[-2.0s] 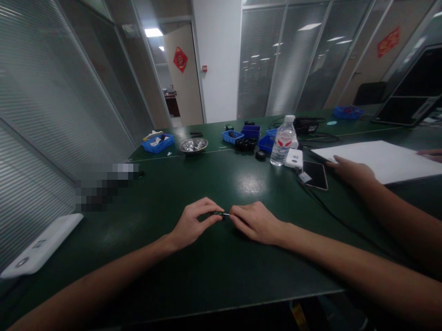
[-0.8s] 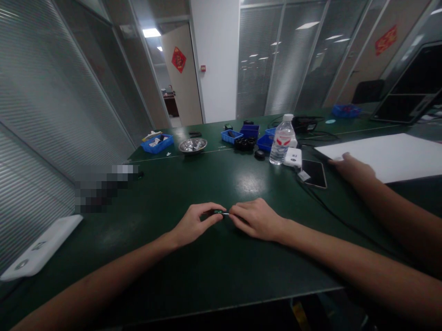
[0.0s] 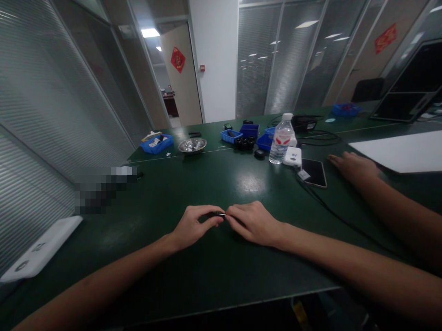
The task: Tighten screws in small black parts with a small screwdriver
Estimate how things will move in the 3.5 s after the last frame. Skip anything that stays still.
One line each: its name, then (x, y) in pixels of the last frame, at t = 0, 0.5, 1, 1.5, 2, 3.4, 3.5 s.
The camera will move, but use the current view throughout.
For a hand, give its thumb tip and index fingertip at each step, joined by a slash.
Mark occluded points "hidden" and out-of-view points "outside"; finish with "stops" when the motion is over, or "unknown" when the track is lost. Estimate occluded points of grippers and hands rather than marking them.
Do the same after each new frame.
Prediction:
small screwdriver: (226, 215) (229, 216) (226, 218) (227, 213) (230, 211) (232, 206) (233, 206)
small black plastic part: (216, 215) (216, 217) (217, 219) (217, 219) (219, 215) (132, 196) (121, 197)
left hand: (222, 221)/(226, 216) (221, 223)/(226, 213) (222, 225)/(227, 217) (225, 229)/(230, 212) (224, 221)/(230, 210) (134, 199)/(135, 195) (123, 199)/(123, 197)
right hand: (229, 220)/(229, 221) (233, 221)/(234, 221) (231, 222)/(233, 223) (231, 217)/(231, 218) (233, 216)/(236, 215) (235, 209)/(236, 209) (235, 209)/(235, 209)

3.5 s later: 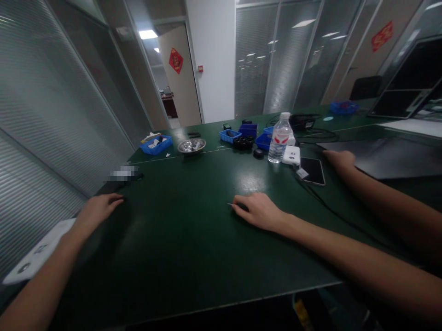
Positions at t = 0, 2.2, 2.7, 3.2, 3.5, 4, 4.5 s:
small black plastic part: (122, 199) hidden (112, 198) (114, 199) (114, 199) (110, 201) hidden

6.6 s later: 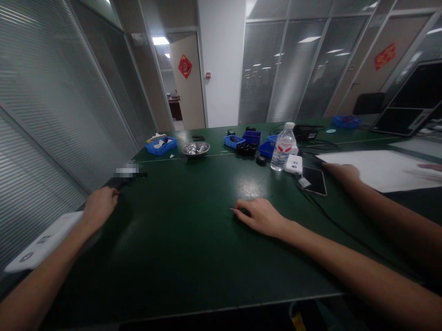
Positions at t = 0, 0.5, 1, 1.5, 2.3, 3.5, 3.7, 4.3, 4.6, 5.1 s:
small screwdriver: (234, 210) (233, 210) (230, 215) (230, 218) (227, 222) (228, 218) stops
small black plastic part: hidden (195, 209) (215, 216) (216, 217) (215, 221) (215, 221) (215, 219) stops
left hand: (118, 196)/(119, 196) (190, 211)/(195, 209) (216, 219)/(219, 215) (216, 221)/(221, 216) (219, 226)/(223, 223) (219, 226)/(218, 219) (219, 227)/(217, 219) (216, 219)/(218, 217) (211, 209)/(216, 207) (205, 203)/(212, 194)
right hand: (237, 213)/(237, 213) (236, 213)/(236, 213) (234, 219)/(231, 215) (234, 222)/(231, 221) (232, 226)/(230, 224) (232, 222)/(232, 223) stops

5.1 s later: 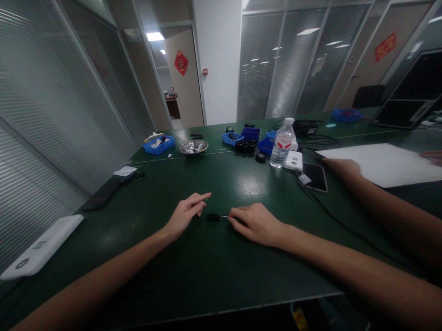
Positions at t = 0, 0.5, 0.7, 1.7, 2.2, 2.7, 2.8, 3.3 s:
left hand: (203, 203)/(211, 194) (207, 207)/(207, 199) (207, 207)/(208, 201) (205, 206)/(207, 201) (207, 208)/(210, 204) (206, 213)/(215, 209) (206, 214)/(215, 208) (213, 222)/(218, 214)

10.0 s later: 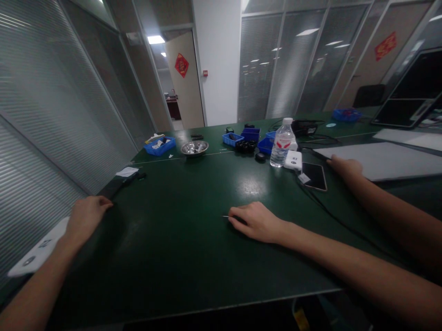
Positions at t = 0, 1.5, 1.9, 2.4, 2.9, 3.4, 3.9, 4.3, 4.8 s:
left hand: (111, 204)/(111, 207) (221, 225)/(223, 220) (220, 225)/(227, 219) (218, 220)/(223, 218) (218, 221)/(224, 216) (220, 228)/(222, 223) (218, 225)/(220, 222) (220, 224)/(222, 219) (223, 230)/(228, 219)

